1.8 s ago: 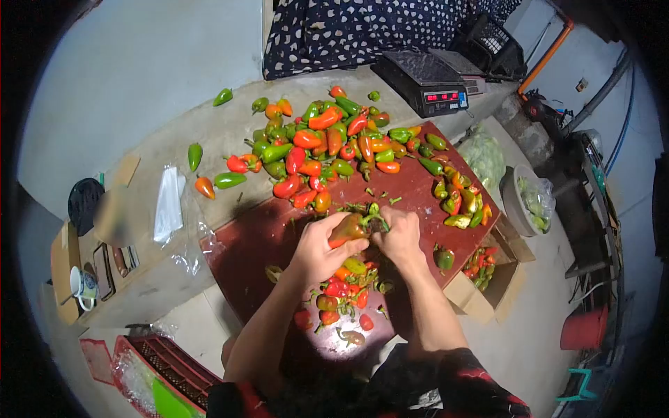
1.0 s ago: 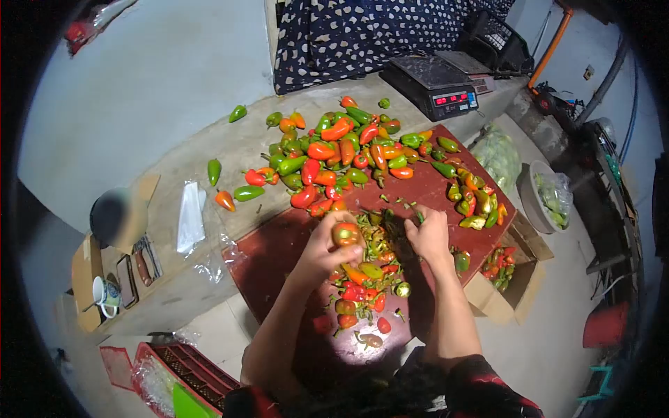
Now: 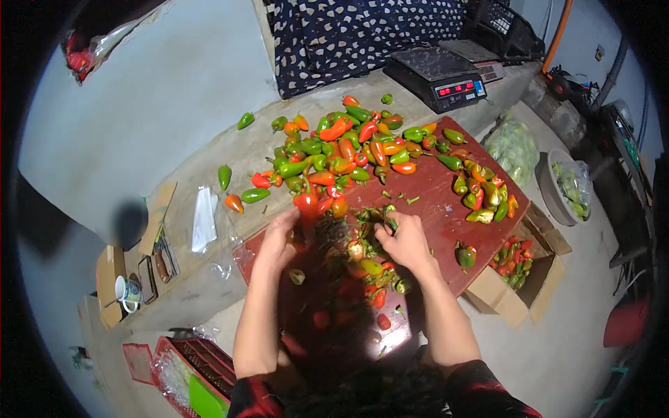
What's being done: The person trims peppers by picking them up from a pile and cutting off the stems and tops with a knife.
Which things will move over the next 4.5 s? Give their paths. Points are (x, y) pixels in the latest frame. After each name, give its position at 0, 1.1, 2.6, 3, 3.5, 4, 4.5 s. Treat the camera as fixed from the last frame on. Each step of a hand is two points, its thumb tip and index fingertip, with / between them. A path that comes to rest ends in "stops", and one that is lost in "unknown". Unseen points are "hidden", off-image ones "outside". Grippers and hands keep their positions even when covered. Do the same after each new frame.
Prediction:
green-handled knife: (388, 222) (375, 230) (365, 238) (374, 237) (348, 259) (396, 212) (529, 199)
plump red-orange pepper: (306, 222) (351, 254) (339, 247) (339, 245) (337, 251) (333, 255) (407, 263)
left hand: (300, 207)/(309, 204) (334, 234)/(361, 243) (354, 255)/(345, 239) (344, 254)/(334, 248) (349, 265)/(339, 258) (340, 264)/(335, 258) (411, 272)/(411, 262)
right hand: (379, 227)/(388, 228) (356, 245)/(353, 242) (340, 257)/(341, 234) (369, 241)/(378, 237) (356, 249)/(361, 251) (388, 217)/(394, 212) (511, 181)/(517, 201)

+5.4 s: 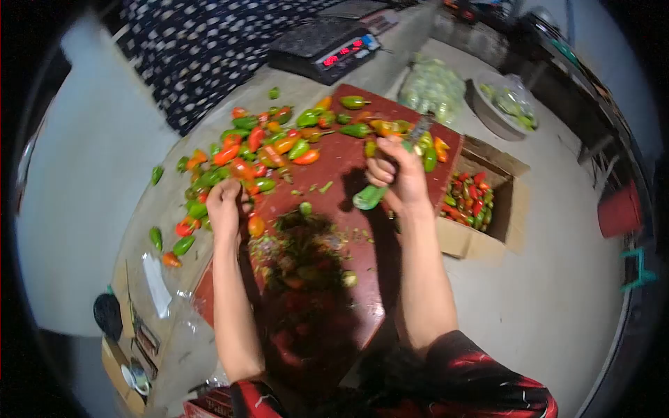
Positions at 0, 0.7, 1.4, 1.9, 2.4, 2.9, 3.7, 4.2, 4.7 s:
green-handled knife: (399, 157) (372, 159) (273, 265) (270, 275) (293, 228) (303, 217) (289, 230) (280, 241) (275, 244)
slim red-orange pepper: (243, 169) (228, 149) (250, 272) (261, 272) (260, 279) hidden hidden hidden hidden
long orange pepper: (225, 208) (225, 208) (225, 208) (225, 208) (225, 208) (225, 208) (251, 236) (272, 257) (275, 266)
left hand: (236, 184)/(237, 180) (236, 156)/(228, 154) (231, 263)/(243, 266) (243, 265)/(257, 278) (239, 265)/(252, 269) (226, 232)/(226, 227) (235, 218)/(226, 204) (269, 276)/(254, 257) (256, 281)/(268, 277)
right hand: (381, 141)/(398, 155) (343, 158)/(366, 172) (272, 269)/(275, 262) (271, 273)/(275, 268) (289, 235)/(292, 227) (295, 226)/(301, 217) (283, 237)/(293, 236) (260, 263)/(267, 253) (258, 253)/(260, 251)

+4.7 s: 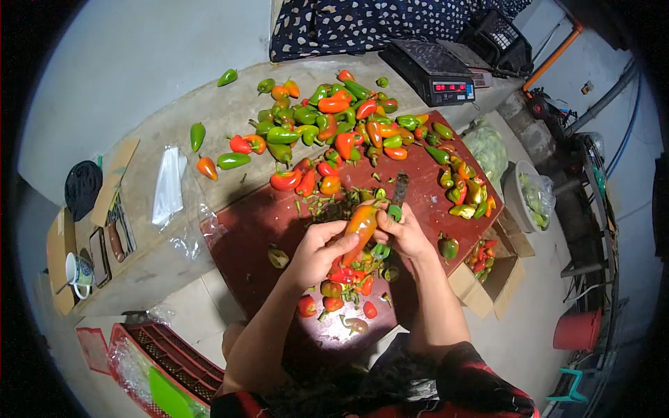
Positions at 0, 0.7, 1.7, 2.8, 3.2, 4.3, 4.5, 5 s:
green-handled knife: (394, 211) (398, 210) (359, 229) (393, 200) (420, 189) (383, 240) (475, 249) (514, 283)
long orange pepper: (360, 231) (361, 227) (348, 209) (333, 206) (389, 203) (468, 189) stops
narrow red pepper: (331, 244) (336, 259) (348, 246) (318, 232) (319, 229) (361, 238) (451, 233) (522, 259)
left hand: (358, 237)/(364, 238) (349, 224)/(360, 227) (342, 221)/(352, 230) (338, 222)/(333, 203) (342, 223)/(339, 209) (351, 227)/(350, 216) (360, 233)/(359, 222) (348, 227)/(350, 220)
right hand: (377, 211)/(364, 210) (385, 205)/(371, 213) (369, 226)/(372, 228) (369, 205)/(376, 198) (396, 192)/(401, 194) (364, 250)/(365, 234) (460, 242)/(454, 245) (529, 266)/(518, 262)

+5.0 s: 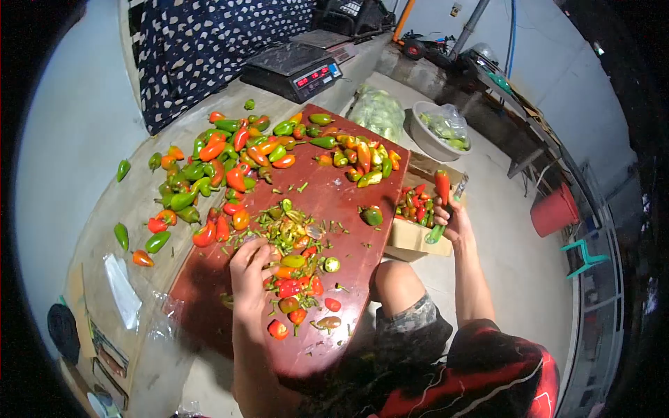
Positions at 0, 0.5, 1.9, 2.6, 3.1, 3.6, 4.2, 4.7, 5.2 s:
green-handled knife: (447, 212) (317, 159) (277, 197) (264, 228) (262, 252) (283, 233) (298, 186) (296, 193) (282, 219)
small round orange-green pepper: (240, 218) (240, 218) (240, 218) (254, 239) (242, 254) (252, 263) (216, 259) hidden hidden
curved red pepper: (205, 234) (205, 234) (205, 234) (205, 234) (205, 234) (205, 234) (205, 234) (210, 232) (263, 234)
left hand: (264, 247)/(265, 241) (261, 248)/(262, 241) (229, 243)/(230, 238) (238, 240)/(246, 237) (225, 247)/(238, 246) (241, 257)/(245, 259) (203, 249)/(209, 246) (212, 244)/(203, 225) (261, 244)/(254, 220)
right hand: (452, 191)/(440, 192) (323, 165)/(316, 152) (279, 207)/(271, 197) (245, 252)/(255, 230) (266, 247)/(271, 242) (268, 240)/(272, 239) (299, 193)/(306, 189) (296, 199)/(300, 193) (260, 238)/(266, 219)

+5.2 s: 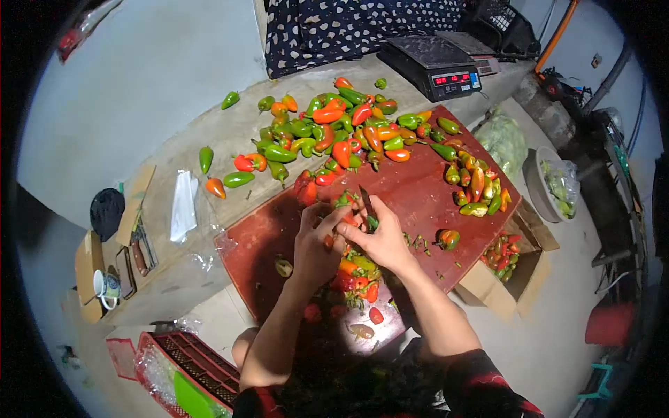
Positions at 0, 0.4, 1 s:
green-handled knife: (371, 217) (366, 229) (350, 232)
curved red pepper: (345, 222) (320, 217) (333, 222)
left hand: (338, 231)/(342, 205) (320, 224)/(326, 213) (343, 240)/(343, 225)
right hand: (340, 227)/(355, 209) (337, 247)/(349, 232) (354, 223)/(358, 226)

